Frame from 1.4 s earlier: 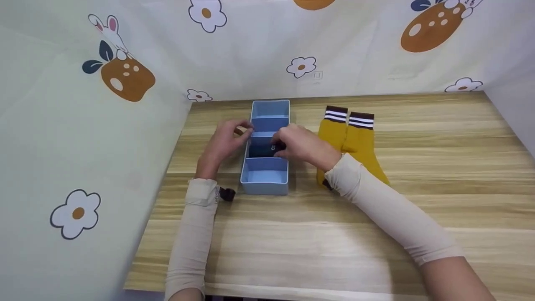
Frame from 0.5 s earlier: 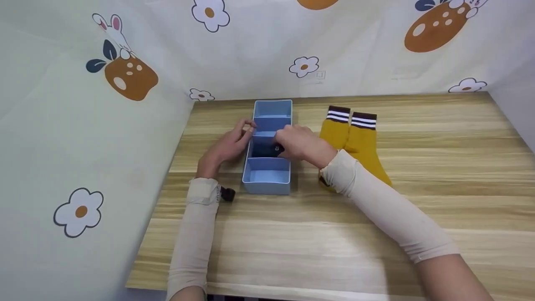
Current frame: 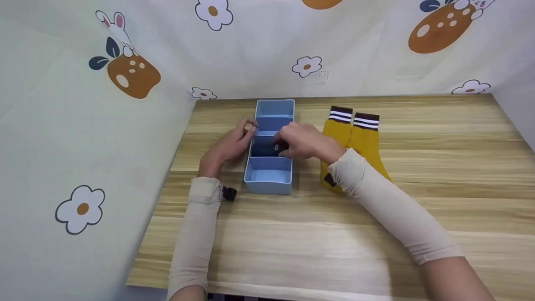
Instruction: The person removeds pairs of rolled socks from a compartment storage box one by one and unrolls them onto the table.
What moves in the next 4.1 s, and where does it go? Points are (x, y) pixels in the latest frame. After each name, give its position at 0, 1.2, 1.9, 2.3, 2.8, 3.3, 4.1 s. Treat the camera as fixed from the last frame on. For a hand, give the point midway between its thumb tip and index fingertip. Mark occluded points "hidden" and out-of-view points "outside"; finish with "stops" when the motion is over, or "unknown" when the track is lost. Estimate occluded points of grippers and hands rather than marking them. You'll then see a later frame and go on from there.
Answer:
dark green ankle sock: (266, 148) (270, 140) (282, 136) (303, 135) (330, 133) (354, 136) (390, 150)
right hand: (273, 153) (275, 142) (288, 136) (310, 137) (338, 135) (363, 139) (399, 151)

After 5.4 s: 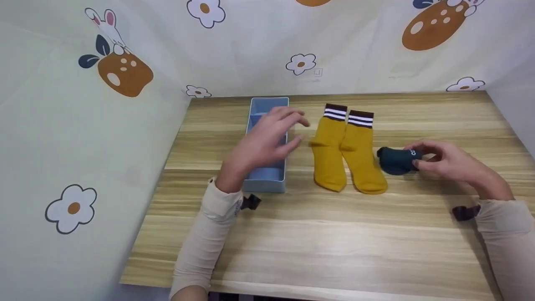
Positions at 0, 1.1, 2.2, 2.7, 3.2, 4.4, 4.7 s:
dark green ankle sock: (398, 160) (405, 169) stops
left hand: (302, 135) (393, 168) (390, 162) (392, 157) (388, 155) (389, 154) (392, 152)

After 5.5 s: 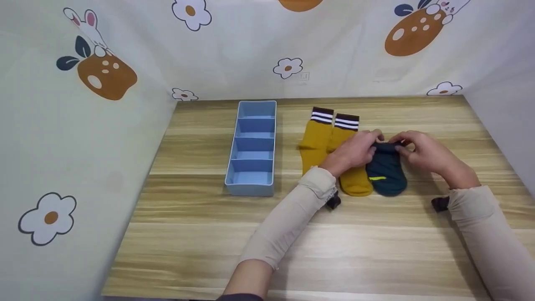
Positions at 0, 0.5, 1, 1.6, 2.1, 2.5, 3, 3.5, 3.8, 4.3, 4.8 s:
dark green ankle sock: (386, 168) (386, 167) (385, 166) (385, 165) (386, 163) (386, 160) (385, 160) (386, 159) stops
left hand: (376, 147) (375, 146) (376, 143) (374, 138) (371, 133) (366, 128) (366, 134) (365, 159) (368, 176) (369, 177) (374, 172)
right hand: (390, 149) (387, 149) (387, 142) (388, 138) (385, 136) (386, 130) (383, 136) (389, 134) stops

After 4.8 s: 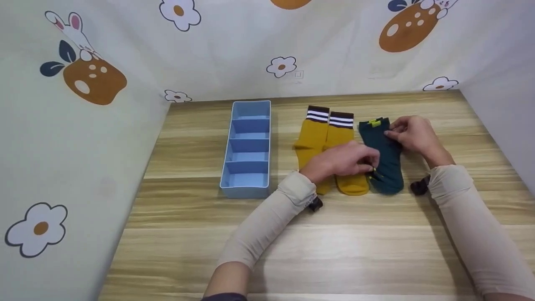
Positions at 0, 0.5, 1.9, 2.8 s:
dark green ankle sock: (385, 156) (387, 149) (408, 145) (421, 156)
left hand: (371, 171) (375, 164) (396, 165) (405, 181)
right hand: (384, 134) (389, 128) (410, 123) (424, 132)

